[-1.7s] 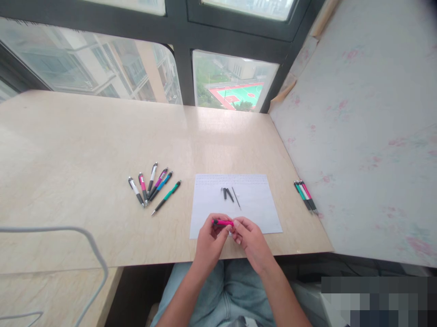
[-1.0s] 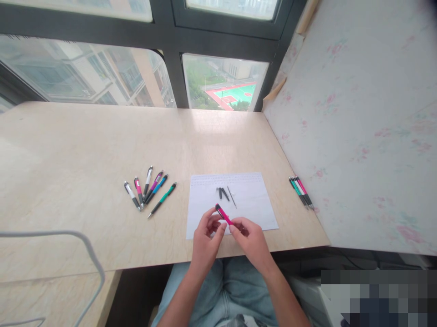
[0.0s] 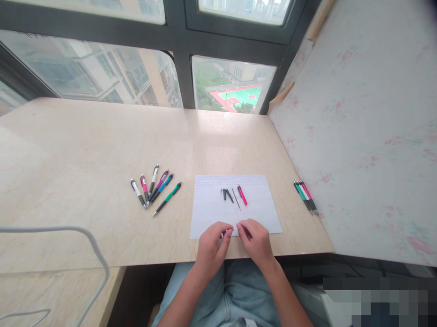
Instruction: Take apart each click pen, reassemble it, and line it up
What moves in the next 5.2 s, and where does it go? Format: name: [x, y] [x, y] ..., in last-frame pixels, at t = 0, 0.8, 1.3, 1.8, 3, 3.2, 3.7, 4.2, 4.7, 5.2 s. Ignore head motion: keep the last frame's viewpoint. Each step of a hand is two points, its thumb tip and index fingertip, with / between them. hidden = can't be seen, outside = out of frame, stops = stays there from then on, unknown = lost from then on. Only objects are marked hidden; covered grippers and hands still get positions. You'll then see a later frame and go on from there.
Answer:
pink click pen barrel: [242, 195] [242, 194] [226, 223] [214, 217] stops
left hand: [229, 232]/[234, 232] [227, 229]/[231, 227] [230, 226]/[231, 221] [219, 219]/[220, 216] stops
right hand: [241, 224]/[237, 229] [247, 201]/[246, 202] [235, 224]/[229, 232] [239, 206]/[240, 207] [241, 196]/[239, 198] [238, 205]/[237, 207] [227, 222]/[225, 224] [228, 225]/[223, 226] [242, 211]/[241, 203] [247, 207]/[243, 204]

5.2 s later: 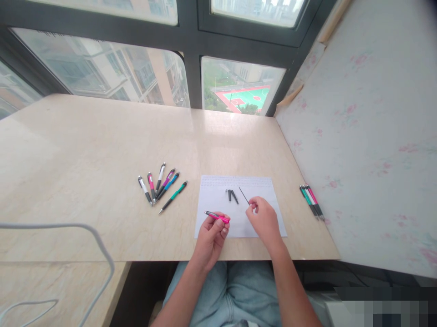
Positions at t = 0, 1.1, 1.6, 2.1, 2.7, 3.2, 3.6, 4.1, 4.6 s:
thin ink refill: [244, 196] [242, 227] [235, 223] [236, 224] [236, 224] [237, 222] [241, 223] [237, 222] [237, 223]
black inner pen tube: [235, 197] [235, 197] [235, 197] [235, 197] [235, 197] [235, 197] [235, 197] [235, 197] [247, 200]
right hand: [252, 209]/[248, 206] [250, 228]/[246, 227] [246, 208]/[244, 206] [243, 201]/[236, 193] [241, 197]/[239, 201] [259, 227]/[256, 227] [251, 226]/[247, 227] [244, 213]/[242, 207] [251, 207]/[250, 208]

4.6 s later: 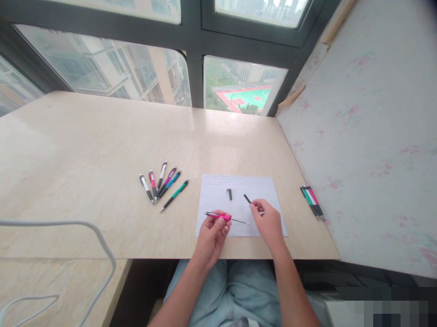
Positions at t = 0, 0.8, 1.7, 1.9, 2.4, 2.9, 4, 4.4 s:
black inner pen tube: [248, 199] [259, 223] [243, 222] stops
left hand: [225, 218]/[223, 214] [226, 217]/[224, 213] [230, 221]/[229, 217] stops
right hand: [252, 206]/[251, 207] [267, 228]/[263, 226] [249, 224]/[244, 224] [249, 224]/[245, 226] [247, 224]/[245, 228] [249, 223]/[249, 233] [249, 222]/[247, 228] [250, 225]/[245, 226]

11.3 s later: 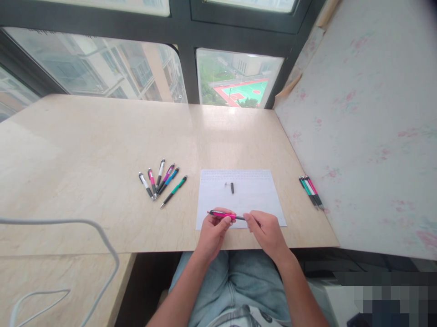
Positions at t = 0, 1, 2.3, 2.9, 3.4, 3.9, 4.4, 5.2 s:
black rubber pen grip: [232, 188] [232, 188] [258, 215] [244, 217] [244, 216] [239, 215] [236, 215] [242, 214]
silver cone pen tip: [226, 184] [226, 184] [226, 184] [226, 184] [226, 184] [226, 184] [234, 194] [251, 216]
right hand: [247, 216]/[250, 231] [246, 217]/[247, 228] [264, 218]/[263, 215] [251, 221]/[248, 219] [247, 220]/[245, 218] [249, 205]/[244, 207] [228, 187]/[225, 189] [251, 217]/[249, 216]

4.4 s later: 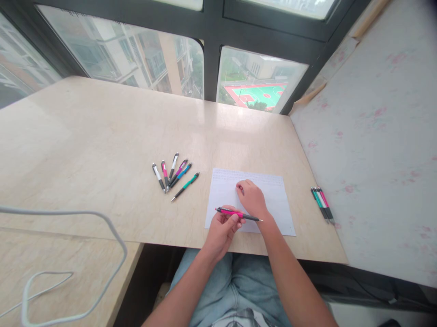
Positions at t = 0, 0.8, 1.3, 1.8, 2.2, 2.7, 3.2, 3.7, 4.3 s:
silver cone pen tip: [248, 197] [266, 220] stops
right hand: [239, 188]/[235, 189] [263, 221]/[260, 220] [264, 221]/[260, 219] [266, 222]/[262, 221] [264, 222]/[260, 220] [266, 221]/[261, 229] [268, 219]/[263, 223] [266, 222]/[261, 225] [264, 223]/[261, 226]

